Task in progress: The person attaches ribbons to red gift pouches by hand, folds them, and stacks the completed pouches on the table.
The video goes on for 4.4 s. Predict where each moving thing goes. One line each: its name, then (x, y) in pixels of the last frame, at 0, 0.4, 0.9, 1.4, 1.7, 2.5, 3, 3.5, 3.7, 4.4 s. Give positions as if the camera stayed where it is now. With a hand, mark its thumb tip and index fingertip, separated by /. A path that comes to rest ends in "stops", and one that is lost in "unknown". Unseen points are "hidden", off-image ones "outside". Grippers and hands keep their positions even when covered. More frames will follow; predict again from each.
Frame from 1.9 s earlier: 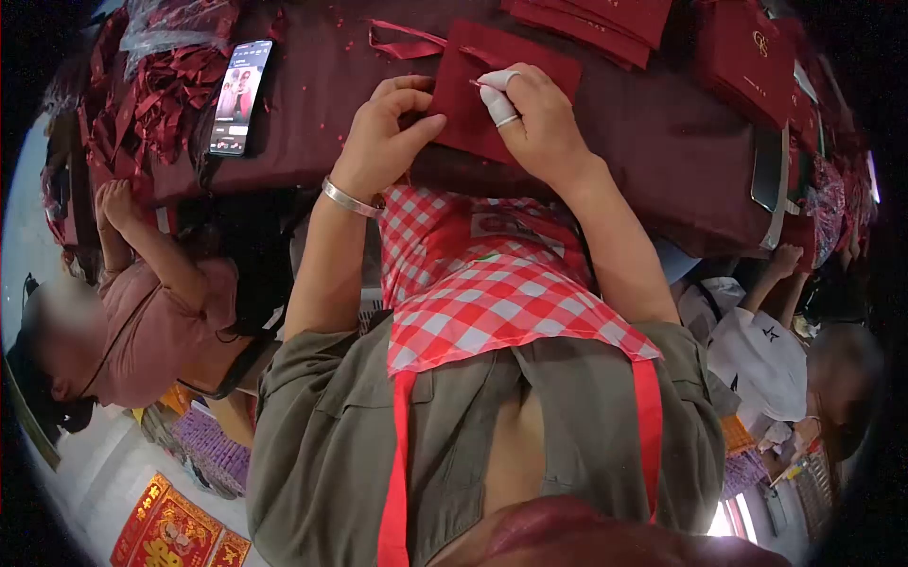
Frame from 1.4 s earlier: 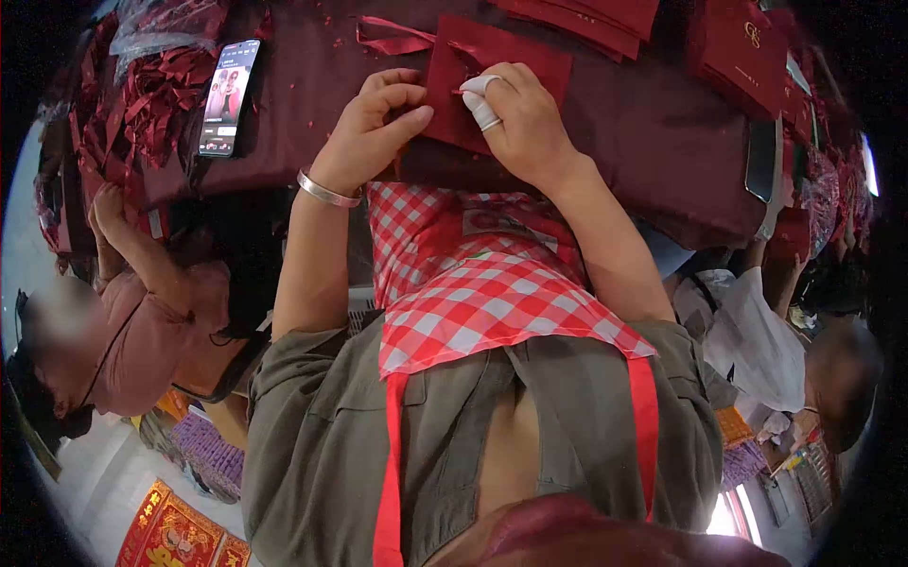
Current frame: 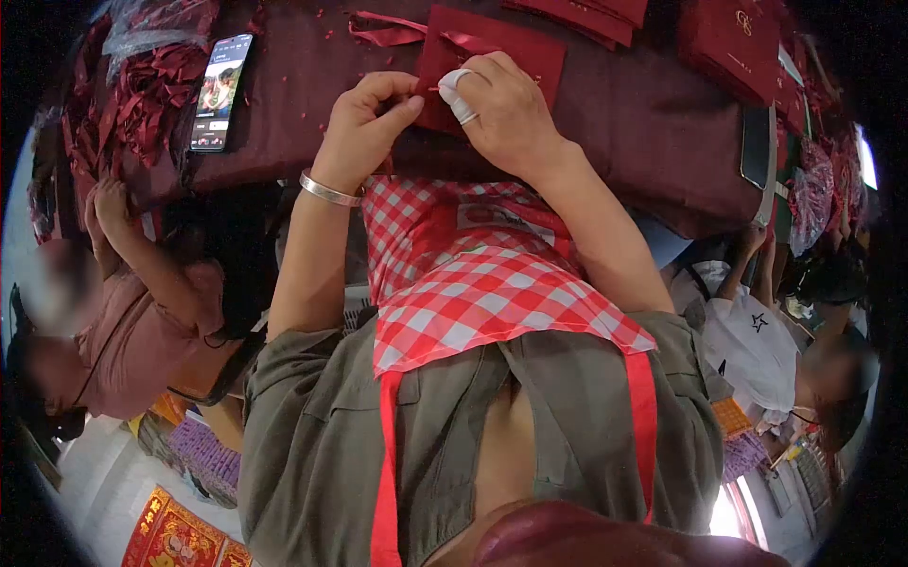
red gift pouch with gold logo: (485, 71) (494, 65) (491, 53) (485, 41) (484, 45) (486, 55) (482, 63) stops
red satin ribbon handle: (454, 45) (477, 39) (467, 34) (449, 26) (450, 30) (453, 37) (459, 90) (398, 92) (383, 95) (402, 75)
left hand: (416, 103)/(419, 85) (418, 94)/(415, 82) (420, 91)/(414, 83) (410, 84)/(405, 79) (415, 84)/(408, 78) (413, 101)/(418, 80) (416, 102)/(417, 89) (328, 100)/(320, 95) (313, 106)/(305, 102) (321, 69)/(316, 62)
right hand: (448, 94)/(452, 85) (447, 101)/(449, 94) (443, 97)/(441, 88) (445, 86)/(442, 81) (440, 86)/(446, 82) (444, 98)/(447, 88) (469, 112)/(510, 26) (468, 109)/(500, 34) unknown

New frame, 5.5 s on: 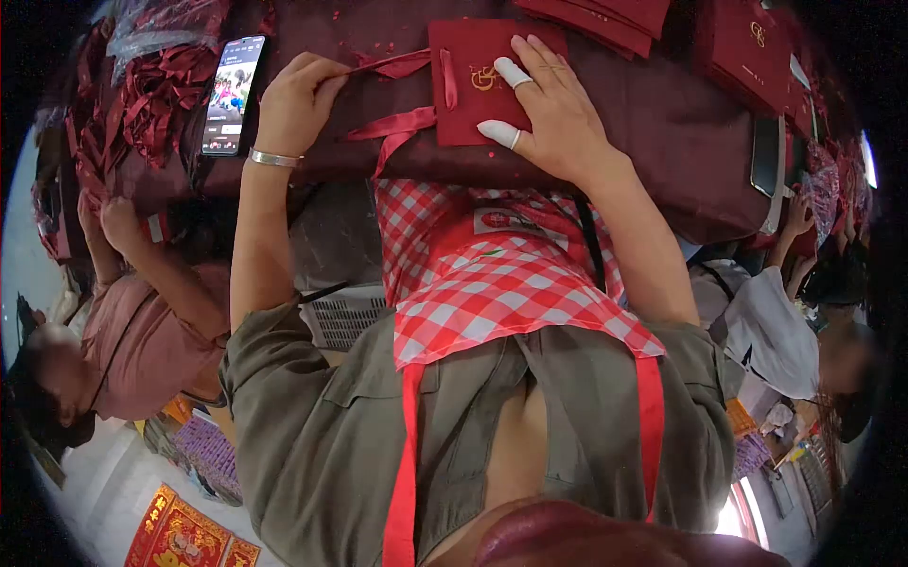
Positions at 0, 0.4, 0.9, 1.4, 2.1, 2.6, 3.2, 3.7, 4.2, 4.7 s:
red gift pouch with gold logo: (495, 81) (493, 82) (492, 87) (443, 138) outside outside stops
red satin ribbon handle: (426, 78) (427, 82) (429, 88) (366, 133) hidden hidden hidden hidden hidden hidden
stack of red pouches with ribbons: (593, 20) (593, 20) (593, 20) (593, 20) (593, 20) (593, 20) (593, 20) (593, 20) (593, 20) outside
left hand: (342, 79)/(341, 67) (369, 105)/(363, 84) (341, 93)/(332, 79) (455, 199)/(482, 206) outside outside outside outside outside outside
right hand: (488, 123)/(504, 60) (487, 124)/(497, 62) (499, 165)/(504, 83) (476, 227)/(478, 170) (585, 168)/(600, 146) (574, 161)/(584, 139) (581, 147)/(595, 131) (585, 146)/(595, 132) (587, 149)/(595, 136) (660, 9)/(686, 19)

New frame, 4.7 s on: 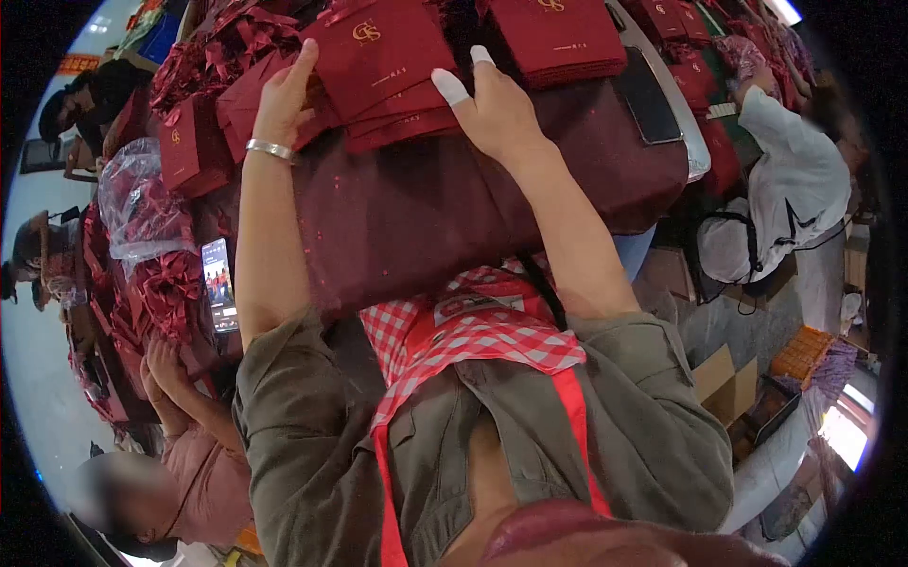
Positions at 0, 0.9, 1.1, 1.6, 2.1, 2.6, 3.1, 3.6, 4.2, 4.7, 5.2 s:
red gift pouch with gold logo: (376, 51) (385, 88) (379, 92) hidden hidden hidden hidden hidden hidden hidden hidden
stack of red pouches with ribbons: (389, 74) (400, 105) (395, 108) (417, 147) (426, 144) (381, 180) (429, 162) (432, 152) (350, 152) (392, 147) (380, 166)
left hand: (312, 43)/(312, 70) (367, 95)/(357, 81) (346, 98)/(361, 88) (409, 213)/(379, 156) (407, 215)/(364, 159) (414, 227)/(372, 165) (421, 232)/(390, 185) (416, 208)/(397, 178) (293, 198)/(321, 163) (338, 215)/(388, 148) (509, 268)/(503, 190)
right hand: (435, 79)/(484, 51) (422, 93)/(462, 61) (423, 100)/(462, 52) (448, 229)/(478, 107) (411, 198)/(433, 20) (309, 211)/(299, 92) (621, 132)/(582, 60) (540, 99)/(510, 61) (413, 245)/(464, 123) (404, 220)/(447, 131) (466, 211)/(484, 148)

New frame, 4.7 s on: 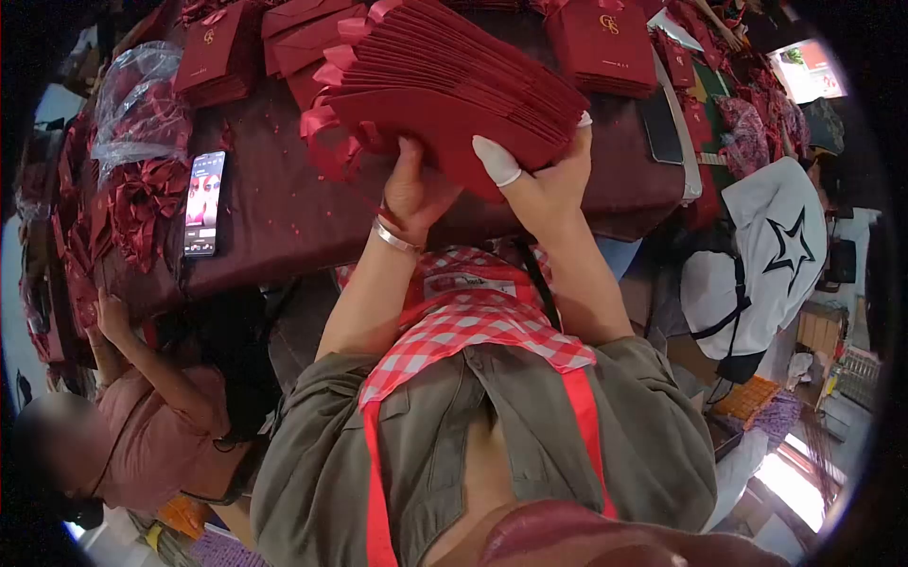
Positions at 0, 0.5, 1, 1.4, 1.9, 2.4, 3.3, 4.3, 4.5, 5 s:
stack of red pouches with ribbons: (451, 96) (439, 111) (484, 163) (488, 144) (483, 186) (464, 168) (466, 55) (499, 51) (494, 41) (483, 43)
left hand: (396, 134)/(442, 97) (560, 211)/(584, 141) (417, 186)/(441, 131) (432, 155)/(430, 103) (421, 210)/(423, 170) (412, 205)/(424, 157) (408, 13)/(428, 12) (474, 16)/(438, 27) (476, 19)/(434, 31) (444, 36)/(403, 29)
right hand: (474, 150)/(534, 90) (502, 170)/(530, 123) (488, 200)/(516, 143) (495, 172)/(514, 128) (500, 222)/(525, 161) (501, 217)/(487, 158) (482, 26)/outside (478, 113)/(481, 101) (476, 108)/(479, 93) (475, 129)/(475, 112)

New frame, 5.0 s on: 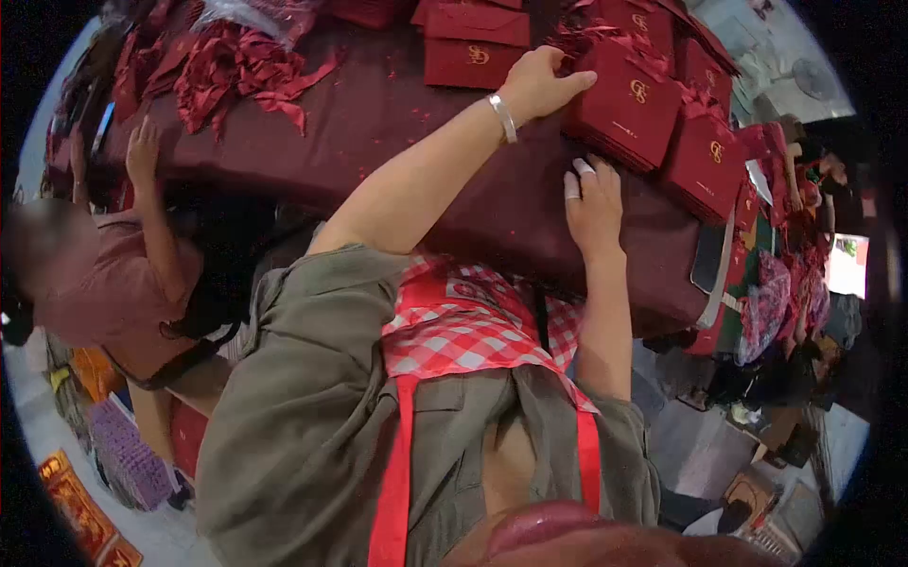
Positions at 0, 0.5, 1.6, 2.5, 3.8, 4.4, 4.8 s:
stack of red pouches with ribbons: (627, 108) (630, 126) stops
red satin ribbon: (306, 85) (296, 90) (532, 189) (568, 221) (574, 211) (567, 194) (498, 131)
red gift pouch with gold logo: (477, 45) (477, 45) (493, 55) (486, 166) (501, 165) stops
left hand: (593, 83)/(556, 55) (358, 74)/(351, 70) (494, 105)/(502, 55) (421, 143)/(431, 157) (483, 137)/(481, 124) stops
right hand: (571, 176)/(579, 161) (533, 184)/(540, 171) (592, 210)/(598, 199) (584, 218)/(593, 200) (510, 154)/(512, 148) (498, 133)/(503, 129) (491, 127)/(506, 113)

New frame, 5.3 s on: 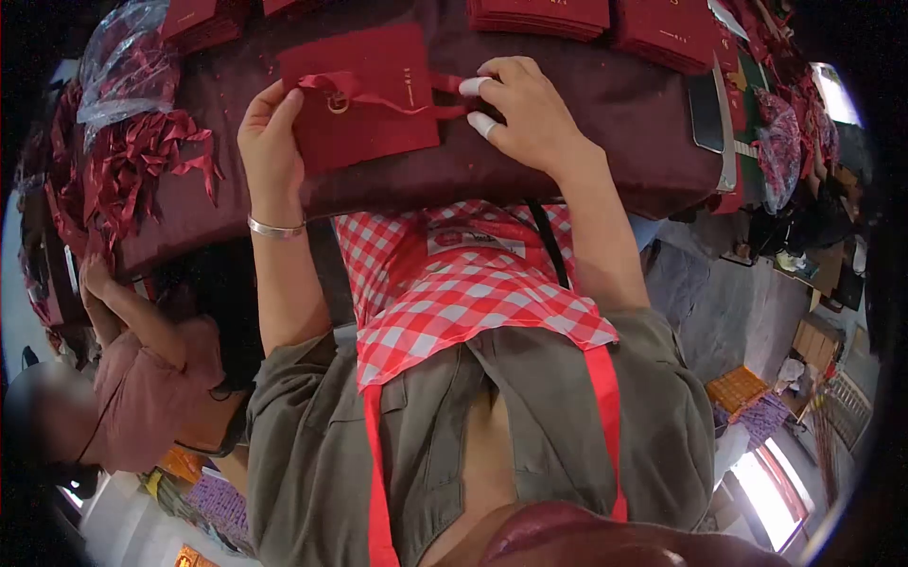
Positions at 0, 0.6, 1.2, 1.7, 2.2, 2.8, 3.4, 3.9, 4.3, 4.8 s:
red satin ribbon: (397, 102) (436, 102) (436, 82) (397, 78) (400, 71) (404, 76) (394, 88) (409, 89) (415, 83) (367, 97)
red gift pouch with gold logo: (360, 98) (363, 110) (388, 98) (415, 95) (416, 94) (417, 96) (417, 98) (434, 104) (441, 101) (434, 105)
left hand: (296, 93)/(294, 78) (300, 101)/(295, 90) (312, 102)/(314, 82) (352, 125)/(347, 103) (364, 141)/(365, 127) (365, 140)/(367, 128) (368, 143)/(373, 129) (369, 128)/(373, 108) (374, 85)/(373, 66) (269, 127)/(261, 120)
right hand: (479, 111)/(476, 84) (563, 94)/(561, 74) (537, 101)/(538, 90) (398, 112)/(400, 99) (405, 103)/(402, 94) (390, 121)/(396, 111) (381, 128)/(389, 117) (403, 140)/(405, 125) stops

